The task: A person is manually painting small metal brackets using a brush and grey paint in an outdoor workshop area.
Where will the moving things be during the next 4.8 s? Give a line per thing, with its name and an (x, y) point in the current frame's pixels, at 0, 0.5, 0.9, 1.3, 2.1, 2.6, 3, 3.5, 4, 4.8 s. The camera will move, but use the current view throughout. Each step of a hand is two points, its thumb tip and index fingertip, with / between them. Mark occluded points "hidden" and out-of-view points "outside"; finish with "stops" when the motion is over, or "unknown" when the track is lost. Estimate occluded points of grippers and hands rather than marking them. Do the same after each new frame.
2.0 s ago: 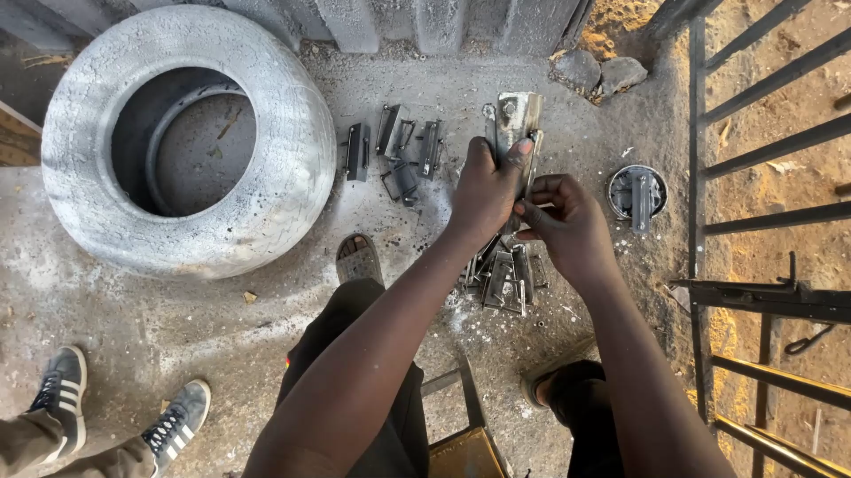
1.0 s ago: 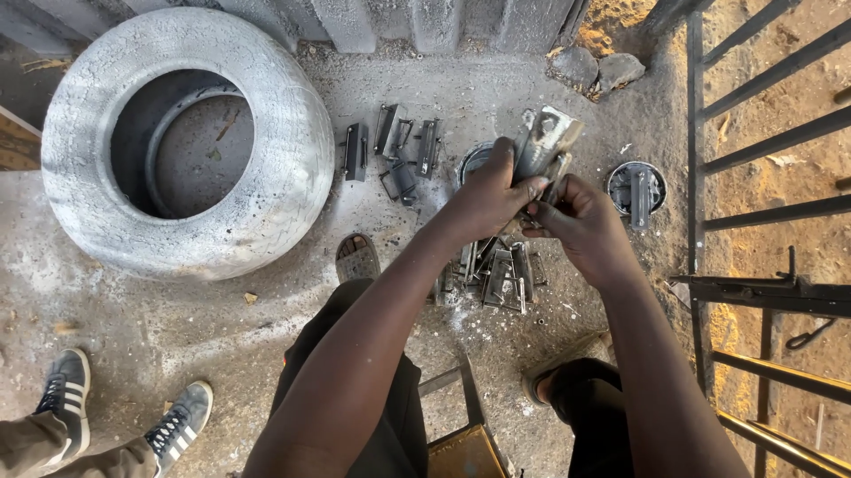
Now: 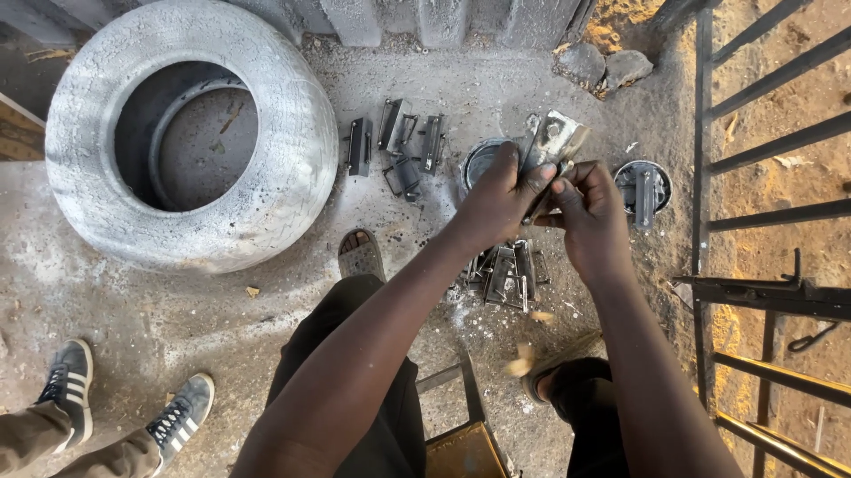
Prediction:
long metal angle bracket: (545, 159) (543, 157) (551, 163) (540, 147) (543, 154) (496, 143) (506, 150) (542, 153) (555, 154) (512, 153)
small metal piece with two rods: (549, 191) (552, 190) (561, 190) (563, 185) (591, 193) (592, 187) (583, 182) (561, 185) (580, 183) (595, 181)
left hand: (552, 165)/(529, 175) (554, 168)/(533, 177) (564, 173)/(535, 172) (556, 158)/(530, 158) (551, 151)/(529, 161) (500, 120)/(488, 140) (517, 136)/(511, 149) (517, 181)/(526, 150) (540, 171)/(541, 147) (499, 161)/(501, 142)
right hand: (560, 180)/(559, 185) (544, 191)/(549, 193) (551, 189)/(559, 195) (557, 190)/(560, 193) (631, 169)/(617, 200) (598, 181)/(590, 204) (554, 194)/(566, 195) (531, 196)/(559, 201) (541, 190)/(553, 185) (575, 199)/(578, 200)

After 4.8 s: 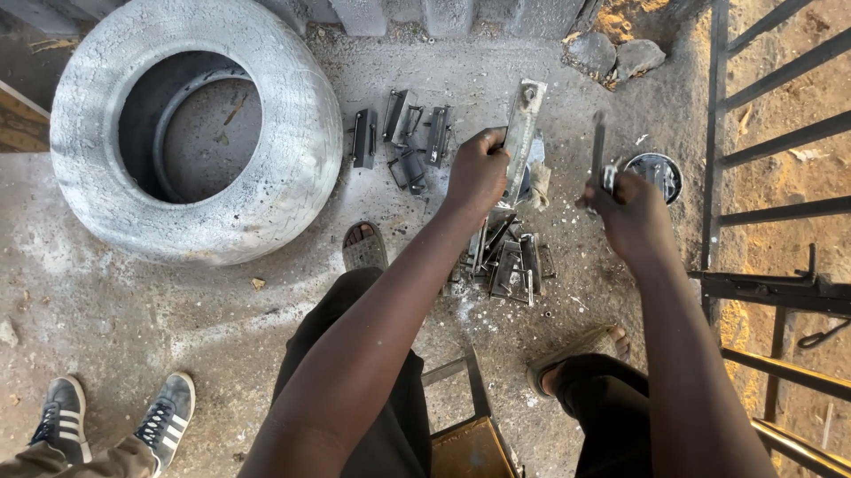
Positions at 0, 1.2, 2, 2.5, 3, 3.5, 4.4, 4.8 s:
long metal angle bracket: (520, 143) (595, 167) (467, 66) (453, 51) (442, 41) (441, 48) (451, 60) (472, 57)
small metal piece with two rods: (604, 173) (556, 254) stops
paintbrush with rag-wrapped handle: (539, 173) (539, 173) (542, 168) (556, 119) (503, 156) (520, 138) (520, 171) (548, 140)
left hand: (507, 151)/(509, 132) (552, 157)/(553, 158) (437, 90)/(447, 99) (424, 66)/(437, 71) (425, 60)/(441, 67) (428, 62)/(439, 68) (437, 65)/(444, 70) (448, 63)/(447, 71)
right hand: (584, 191)/(587, 192) (642, 160)/(646, 173) (534, 181)/(557, 187) (561, 143)/(575, 140) (510, 169)/(506, 154) (524, 144)/(533, 144) (521, 182)/(528, 170) (564, 140)/(575, 142)

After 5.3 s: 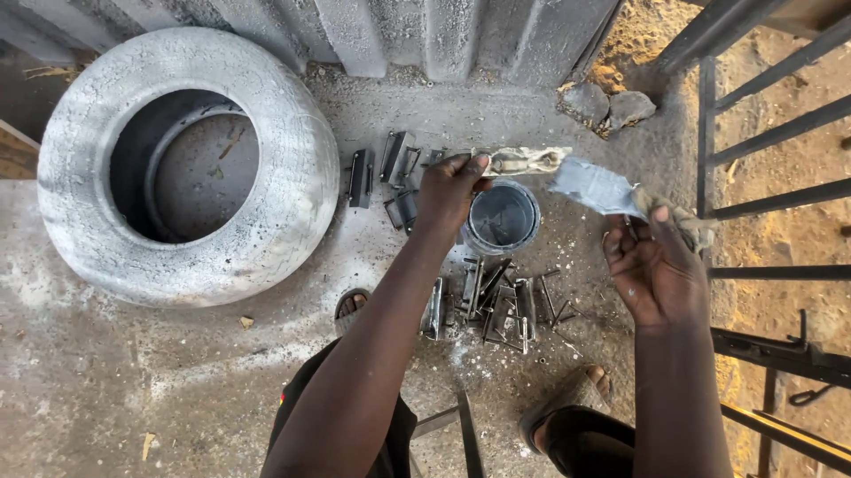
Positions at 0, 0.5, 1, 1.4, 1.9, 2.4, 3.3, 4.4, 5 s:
long metal angle bracket: (516, 162) (534, 175) (534, 169) (535, 171) (470, 141) (472, 129) (483, 139) (491, 172) (508, 167)
paintbrush with rag-wrapped handle: (630, 202) (623, 186) (654, 184) (625, 178) (558, 204) (494, 211) (542, 220) (556, 170) (586, 170)
left hand: (487, 160)/(488, 156) (501, 164)/(501, 165) (491, 162)/(493, 159) (493, 167)/(491, 163) (446, 150)/(439, 145) (445, 140)/(441, 140) (457, 147)/(454, 142) (469, 167)/(465, 165) (472, 163)/(482, 168)
right hand: (657, 209)/(650, 204) (643, 187)/(643, 188) (640, 185)/(671, 175) (640, 184)/(663, 175) (552, 214)/(558, 193) (499, 217)/(491, 202) (572, 223)/(562, 228) (602, 173)/(582, 183) (593, 168)/(599, 166)

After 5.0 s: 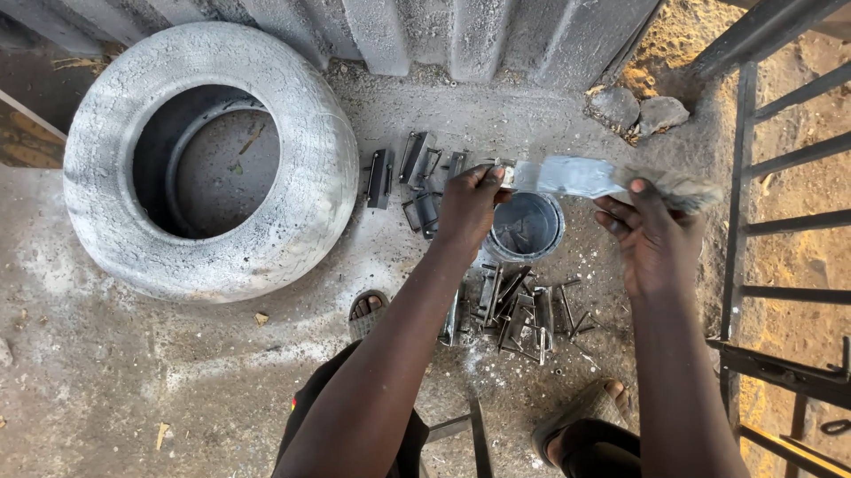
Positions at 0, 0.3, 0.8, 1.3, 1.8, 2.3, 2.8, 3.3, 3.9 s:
long metal angle bracket: (539, 177) (545, 173) (540, 165) (545, 163) (578, 216) (572, 216) (583, 235) (570, 205) (558, 179)
paintbrush with rag-wrapped handle: (625, 185) (678, 191) (690, 181) (696, 176) (660, 177) (673, 202) (677, 189) (673, 193) (710, 200)
left hand: (501, 171)/(510, 177) (493, 167)/(496, 162) (487, 157)/(491, 158) (497, 158)/(502, 155) (540, 206)/(553, 194) (544, 211)/(559, 206) (553, 225)/(572, 214) (533, 190)/(547, 179) (512, 164)/(524, 164)
right hand: (633, 183)/(639, 181) (686, 190)/(699, 189) (700, 183)/(712, 183) (707, 176)/(713, 182) (673, 177)/(673, 179) (667, 201)/(681, 193) (688, 182)/(704, 178) (684, 189)/(693, 188) (711, 196)/(726, 195)

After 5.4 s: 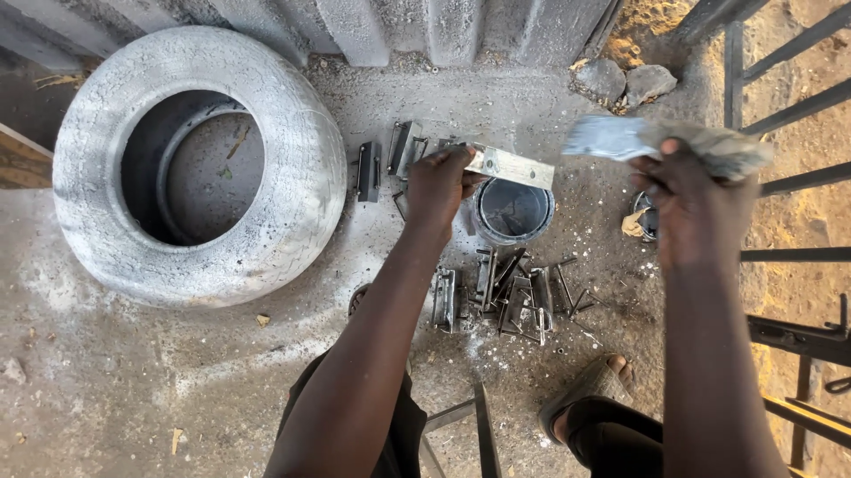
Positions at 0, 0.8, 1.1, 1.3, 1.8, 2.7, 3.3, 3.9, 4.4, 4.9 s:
long metal angle bracket: (505, 166) (513, 152) (502, 143) (500, 145) (515, 137) (526, 137) (551, 169) (518, 151) (525, 159) (525, 149)
paintbrush with rag-wrapped handle: (661, 143) (591, 153) (657, 147) (573, 171) (681, 138) (623, 142) (628, 143) (646, 190) (636, 193) (578, 219)
left hand: (472, 154)/(476, 155) (474, 148)/(477, 146) (454, 156)/(461, 147) (453, 159)/(460, 156) (463, 153)/(467, 147) (482, 141)/(478, 122) (506, 158)/(518, 150) (466, 147)/(461, 147) (466, 153)/(459, 154) (473, 165)/(468, 168)
right hand: (665, 144)/(688, 137) (593, 159)/(593, 159) (650, 156)/(678, 144) (578, 195)/(594, 159) (671, 154)/(712, 142) (634, 151)/(650, 144) (638, 140)/(645, 138) (631, 181)/(643, 171) (597, 176)/(608, 174) (555, 190)/(568, 189)

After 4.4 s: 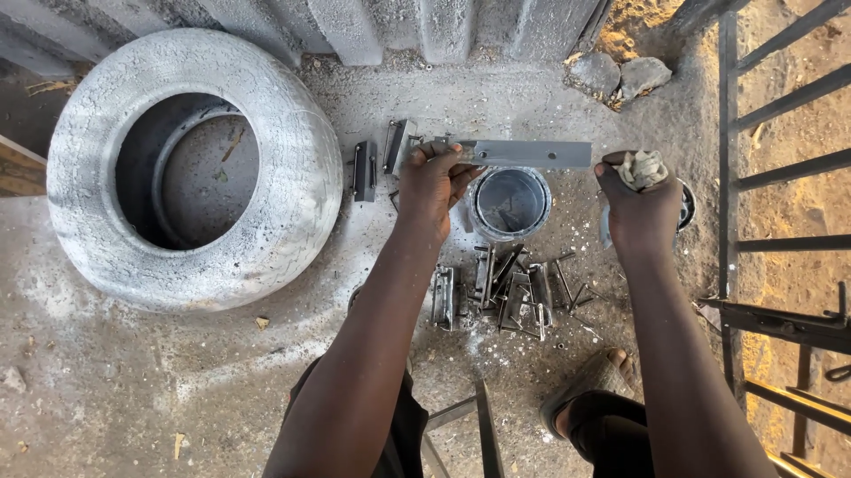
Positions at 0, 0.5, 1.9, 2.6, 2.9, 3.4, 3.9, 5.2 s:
long metal angle bracket: (519, 154) (519, 144) (502, 194) (447, 195) (450, 149) (463, 132) (468, 150) (504, 180)
paintbrush with rag-wrapped handle: (630, 186) (573, 213) (580, 210) (560, 198) (522, 187) (515, 189) (543, 195) (569, 172)
left hand: (460, 150)/(453, 151) (467, 162)/(463, 165) (463, 187)/(457, 186) (418, 190)/(423, 212) (418, 164)/(424, 167) (425, 148)/(427, 147) (434, 154)/(433, 153) (473, 179)/(476, 172)
right hand: (591, 170)/(603, 167) (549, 185)/(563, 183) (559, 192)/(558, 185) (555, 203)/(565, 199) (520, 186)/(527, 192) (506, 186)/(519, 189) (550, 193)/(548, 198) (585, 154)/(587, 165)

